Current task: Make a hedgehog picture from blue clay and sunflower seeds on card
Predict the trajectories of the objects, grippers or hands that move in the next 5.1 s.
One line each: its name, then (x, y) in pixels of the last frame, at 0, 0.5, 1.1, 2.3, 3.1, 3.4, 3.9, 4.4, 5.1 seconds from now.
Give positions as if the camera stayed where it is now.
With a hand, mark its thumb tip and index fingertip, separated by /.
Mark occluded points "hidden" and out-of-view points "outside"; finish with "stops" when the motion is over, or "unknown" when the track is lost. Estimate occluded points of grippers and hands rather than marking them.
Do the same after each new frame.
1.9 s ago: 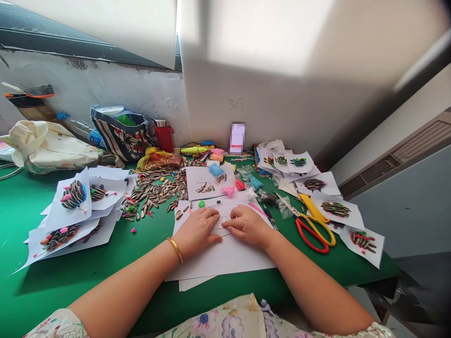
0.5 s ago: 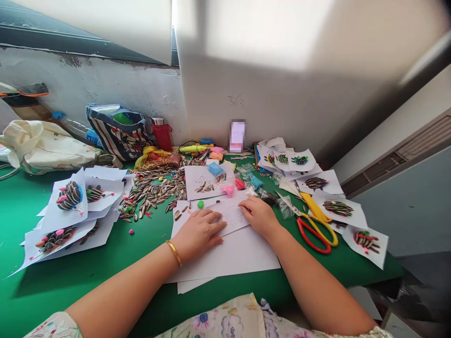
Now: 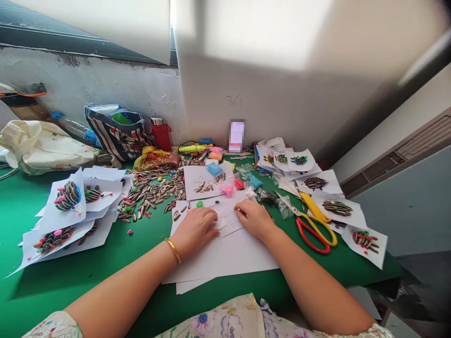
left hand: (218, 232)/(217, 223) (222, 228)/(218, 224) (223, 228)/(218, 223) (224, 223)/(219, 220) (225, 224)/(220, 219) (221, 216)/(219, 218) (219, 234)/(223, 226) (218, 243)/(223, 226) (219, 242)/(225, 225)

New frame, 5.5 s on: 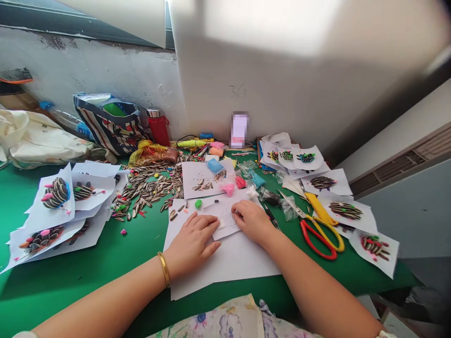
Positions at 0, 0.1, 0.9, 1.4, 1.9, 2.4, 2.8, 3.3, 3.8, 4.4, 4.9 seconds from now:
left hand: (218, 242)/(223, 225) (218, 244)/(224, 225) (219, 245)/(223, 224) (220, 245)/(223, 224) (213, 248)/(221, 231) (216, 250)/(222, 229) (221, 253)/(225, 229) (222, 250)/(226, 229) stops

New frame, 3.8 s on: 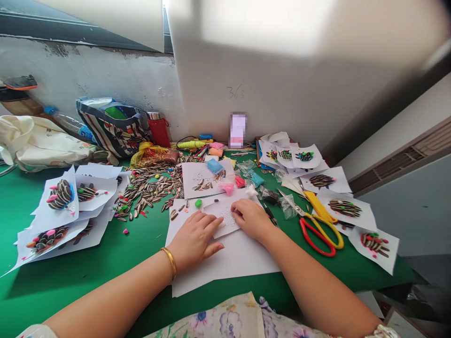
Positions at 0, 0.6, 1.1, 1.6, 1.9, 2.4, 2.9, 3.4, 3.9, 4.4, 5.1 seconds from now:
left hand: (224, 246)/(225, 222) (226, 250)/(227, 226) (225, 247)/(224, 221) (225, 248)/(224, 221) (226, 248)/(226, 222) (217, 236)/(222, 215) (213, 232)/(220, 214) (212, 232)/(220, 214) (212, 232)/(220, 214) (212, 232)/(219, 213) (214, 236)/(219, 217)

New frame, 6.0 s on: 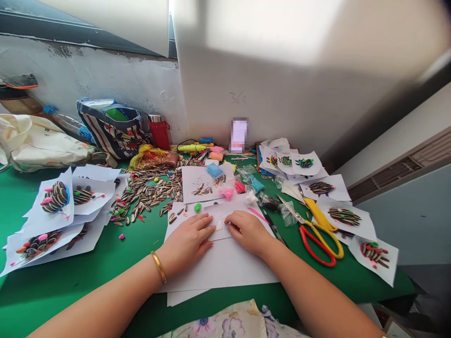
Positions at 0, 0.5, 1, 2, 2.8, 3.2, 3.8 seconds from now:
left hand: (211, 242)/(218, 229) (207, 249)/(217, 231) (206, 245)/(217, 228) (206, 245)/(218, 231) (210, 250)/(221, 231) stops
right hand: (230, 226)/(225, 226) (231, 225)/(226, 226) (229, 228)/(222, 227) (226, 237)/(218, 236) (230, 228)/(221, 225) (228, 230)/(220, 228) (229, 227)/(219, 223)

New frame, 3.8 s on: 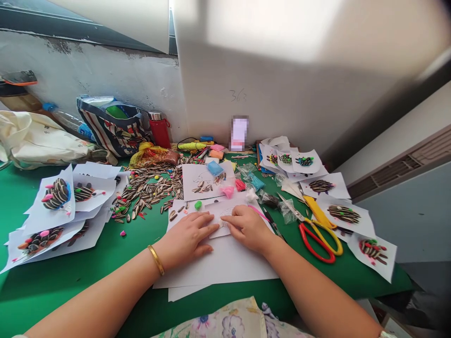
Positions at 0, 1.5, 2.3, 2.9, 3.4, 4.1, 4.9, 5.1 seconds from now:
right hand: (229, 224)/(220, 220) (232, 222)/(222, 217) (231, 224)/(220, 217) (233, 229)/(221, 225) (231, 232)/(220, 228) (226, 236)/(216, 233) (231, 227)/(226, 229) (231, 225)/(226, 229)

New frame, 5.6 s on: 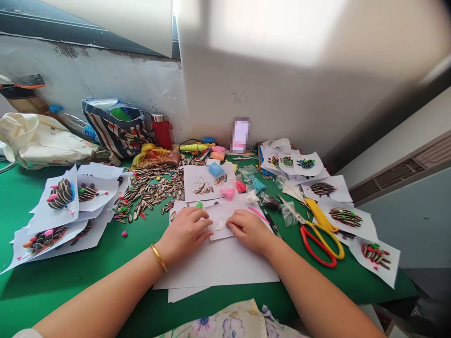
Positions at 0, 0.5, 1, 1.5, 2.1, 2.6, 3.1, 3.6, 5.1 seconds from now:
small dark clay bit: (216, 203) (216, 203) (216, 203) (216, 203) (216, 203) (216, 203) hidden hidden (227, 223)
left hand: (211, 231)/(213, 223) (199, 212)/(203, 208) (204, 213)/(204, 212) (205, 212)/(203, 211) (206, 210)/(206, 208) (204, 208)/(206, 211) (218, 222)/(220, 224) (217, 224)/(220, 227) (223, 220)/(220, 228)
right hand: (231, 224)/(226, 227) (233, 223)/(225, 222) (231, 233)/(224, 217) (230, 233)/(225, 214) (230, 229)/(225, 212) (229, 229)/(225, 215) (225, 200)/(225, 200) (221, 200)/(223, 201) (224, 224)/(223, 226)

